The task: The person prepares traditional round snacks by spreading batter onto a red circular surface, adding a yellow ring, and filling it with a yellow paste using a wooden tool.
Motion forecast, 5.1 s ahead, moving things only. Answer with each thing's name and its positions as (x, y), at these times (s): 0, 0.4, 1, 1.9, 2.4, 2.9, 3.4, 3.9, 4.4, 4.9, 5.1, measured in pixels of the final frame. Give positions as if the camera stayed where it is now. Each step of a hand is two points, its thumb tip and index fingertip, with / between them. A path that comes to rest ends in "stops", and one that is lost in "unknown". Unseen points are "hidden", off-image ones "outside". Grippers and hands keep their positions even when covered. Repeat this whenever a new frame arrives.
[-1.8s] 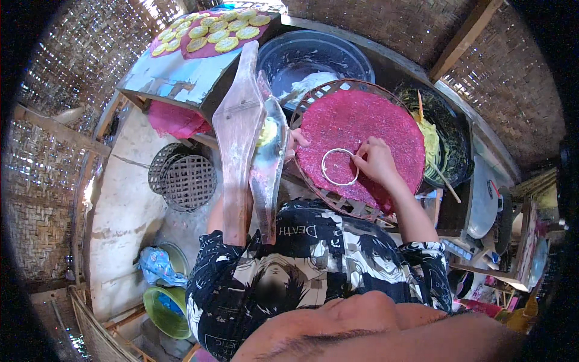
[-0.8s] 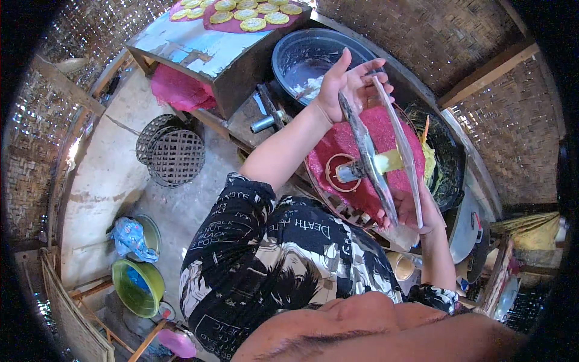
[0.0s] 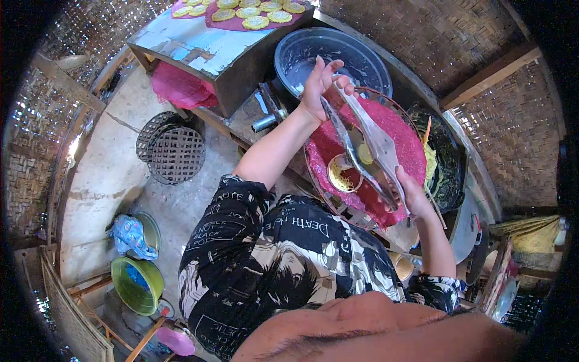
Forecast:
wooden press plunger with handle: (379, 147) (386, 162) (367, 119) (235, 109) (236, 105) (248, 111) (380, 118) (376, 126) (361, 112) (360, 131) (348, 122)
metal press barrel with winged handle: (352, 156) (363, 171) (342, 120) (265, 128) (266, 128) (276, 132) (354, 122) (356, 138) (346, 124) (346, 140) (336, 131)
white ring mould: (345, 173) (345, 173) (345, 173) (340, 171) (342, 141) stops
left hand: (315, 58)/(341, 65) (323, 78)/(344, 88) (353, 139)/(352, 108) (269, 104)/(279, 99) (268, 101)/(282, 99) (278, 110)/(287, 103) (333, 62)/(358, 64) (313, 52)/(343, 58) (298, 39)/(325, 47) (298, 58)/(320, 72) (287, 45)/(310, 58)
right hand: (401, 166)/(379, 183) (406, 183)/(391, 201) (385, 155)/(366, 156) (360, 171)/(363, 173) (364, 144)/(366, 147) (358, 143)/(363, 147) (400, 146)/(368, 162) (396, 140)/(380, 160) (382, 127)/(376, 150) (383, 148)/(380, 171) (369, 141)/(367, 161)

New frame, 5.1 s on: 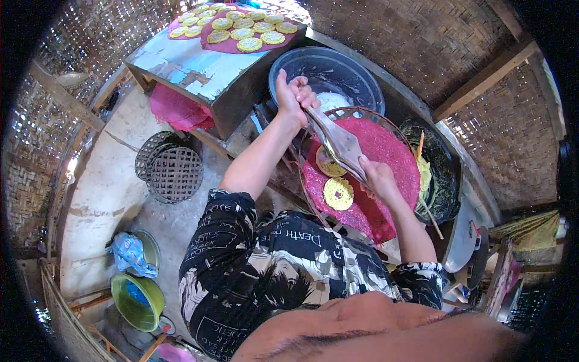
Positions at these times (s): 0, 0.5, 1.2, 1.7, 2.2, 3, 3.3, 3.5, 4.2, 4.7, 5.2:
wooden press plunger with handle: (342, 142) (326, 117) (245, 128) (242, 130) (243, 132) (238, 141) (242, 140) (268, 138) (435, 211) (471, 204) (346, 108)
metal press barrel with winged handle: (331, 151) (309, 118) (270, 146) (268, 147) (268, 148) (262, 156) (266, 156) (291, 156) (386, 190) (362, 155) (242, 114)
white ring mould: (332, 160) (332, 160) (332, 160) (335, 160) (336, 160) (373, 206) (370, 205) (347, 197) stops
long wooden spatula: (429, 214) (429, 214) (429, 214) (429, 214) (429, 214) (429, 214) (429, 214) (429, 214) (429, 214) (429, 214) (413, 196)
left hand: (282, 69)/(304, 82) (325, 128)/(320, 110) (263, 122)/(260, 118) (267, 135)/(263, 118) (270, 139)/(265, 117) (262, 131)/(271, 123) (274, 134)/(279, 129) (299, 147)/(293, 135) (366, 180)/(367, 172) (369, 164)/(389, 126) (220, 119)/(254, 91)
right hand: (363, 159)/(361, 178) (352, 146)/(347, 143) (342, 163)/(339, 139) (351, 155)/(355, 154) (351, 156)/(355, 156) (385, 204)/(388, 205) (380, 201)/(384, 203) (389, 192)/(397, 185) (406, 206)/(418, 198) (495, 232)/(508, 230) (397, 185)/(401, 180)

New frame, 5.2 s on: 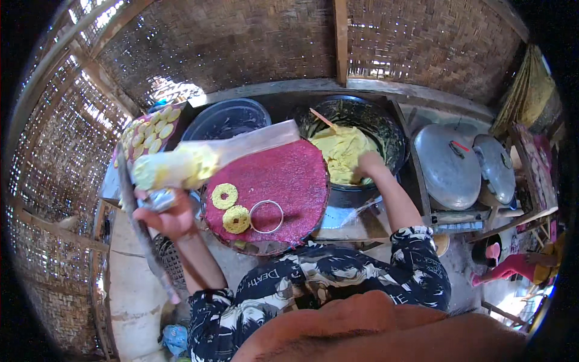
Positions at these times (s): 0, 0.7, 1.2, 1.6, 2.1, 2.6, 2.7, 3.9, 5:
wooden press plunger with handle: (206, 159) (120, 229) (106, 236) (120, 248) (178, 241) hidden hidden (211, 247) (208, 247)
metal press barrel with winged handle: (140, 213) (106, 276) (97, 284) (102, 295) (137, 234) (212, 212) (214, 206) (183, 211) (185, 202)
long wooden spatula: (369, 167) (372, 175) (368, 167) (364, 173) (337, 144) (248, 137) (253, 145) (243, 153) (235, 175)
left hand: (131, 222)/(138, 197) (105, 290)/(97, 261) (99, 304)/(89, 275) (98, 291)/(94, 285) (137, 231)/(137, 219) (217, 213)/(208, 190) (218, 205)/(210, 185) (195, 212)/(199, 197) (194, 204)/(195, 188)
right hand: (350, 167)/(353, 160) (364, 175)/(367, 173) (358, 172)/(362, 168) (348, 176)/(357, 175) (348, 150)/(337, 160) (230, 177)/(212, 160) (227, 188)/(209, 183) (239, 167)/(236, 154) (216, 188)/(202, 190)

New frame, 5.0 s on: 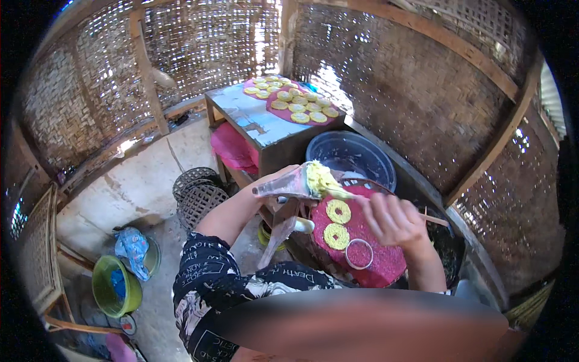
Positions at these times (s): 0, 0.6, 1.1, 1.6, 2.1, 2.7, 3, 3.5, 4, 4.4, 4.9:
wooden press plunger with handle: (286, 224) (317, 196) (327, 217) (314, 202) (296, 184) (384, 221) (416, 239) (387, 223) (388, 234) (404, 248) (395, 252)
metal press barrel with winged handle: (306, 180) (315, 164) (336, 176) (317, 159) (272, 128) (361, 151) (338, 216) (348, 230) (358, 230) (366, 253) (365, 258)
long wooden spatula: (375, 205) (384, 192) (377, 178) (376, 183) (446, 250) hidden hidden hidden hidden hidden hidden
left hand: (313, 188)/(321, 180) (313, 151)/(320, 148) (326, 155)/(332, 159) (329, 169)/(335, 144) (273, 141)/(279, 138) (368, 178)/(390, 160) (335, 230)/(358, 203) (352, 240)/(355, 227) (355, 253)/(367, 234) (378, 181)/(403, 175) (358, 179)/(373, 194)
right hand: (374, 203)/(370, 196) (383, 202)/(387, 197) (376, 186)/(382, 185) (378, 193)/(382, 189) (445, 257)/(451, 254) (426, 229)/(383, 210) (436, 241)/(422, 216) (361, 264)/(388, 224) (383, 269)/(382, 255) (425, 267)/(374, 282) (408, 266)/(384, 283)

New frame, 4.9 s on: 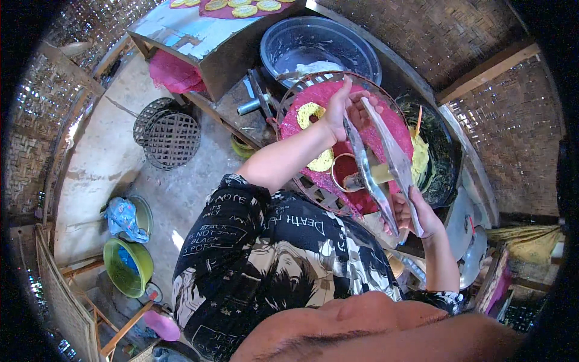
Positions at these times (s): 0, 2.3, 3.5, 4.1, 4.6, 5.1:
wooden press plunger with handle: (398, 167) hidden hidden hidden (390, 129) (373, 123)
metal press barrel with winged handle: (364, 174) hidden hidden hidden (364, 132) (355, 133)
white ring mould: (348, 172) (349, 169) (347, 133) stops
right hand: (414, 184)/(386, 199) (368, 167)/(372, 169) (366, 135)/(370, 136) (359, 140)/(346, 132) (406, 143)/(379, 158) (392, 140)/(380, 162)

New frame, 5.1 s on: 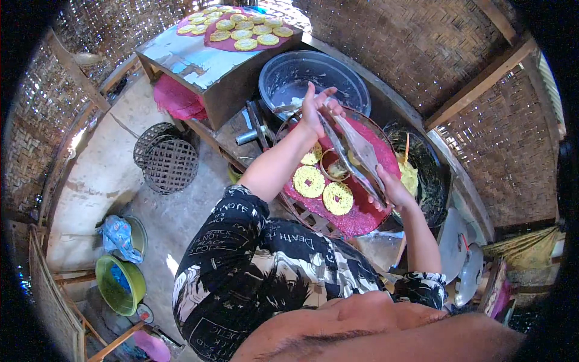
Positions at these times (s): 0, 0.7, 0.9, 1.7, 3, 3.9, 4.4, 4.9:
wooden press plunger with handle: (361, 151) (358, 151) (348, 152) (253, 126) (206, 137) (207, 138) (193, 147) (204, 144)
metal press barrel with winged handle: (344, 161) (346, 161) (338, 160) (241, 146) (228, 152) (230, 155) (212, 163) (224, 163)
white ring mould: (336, 165) (336, 165) (336, 165) (336, 163) (336, 160) (339, 159) (370, 196) (363, 204)
left hand: (309, 82)/(335, 90) (308, 88)/(328, 100) (300, 86)/(318, 100) (261, 124)/(270, 124) (224, 133)/(221, 131) (237, 141)/(226, 136) (214, 137)/(216, 131) (230, 144)/(225, 143)
right hand: (379, 166)/(369, 188) (379, 171)/(378, 191) (368, 172)/(368, 192) (357, 162)/(360, 165) (355, 162)/(358, 162) (357, 164)/(359, 166) (387, 201)/(390, 203) (387, 206)/(391, 209)

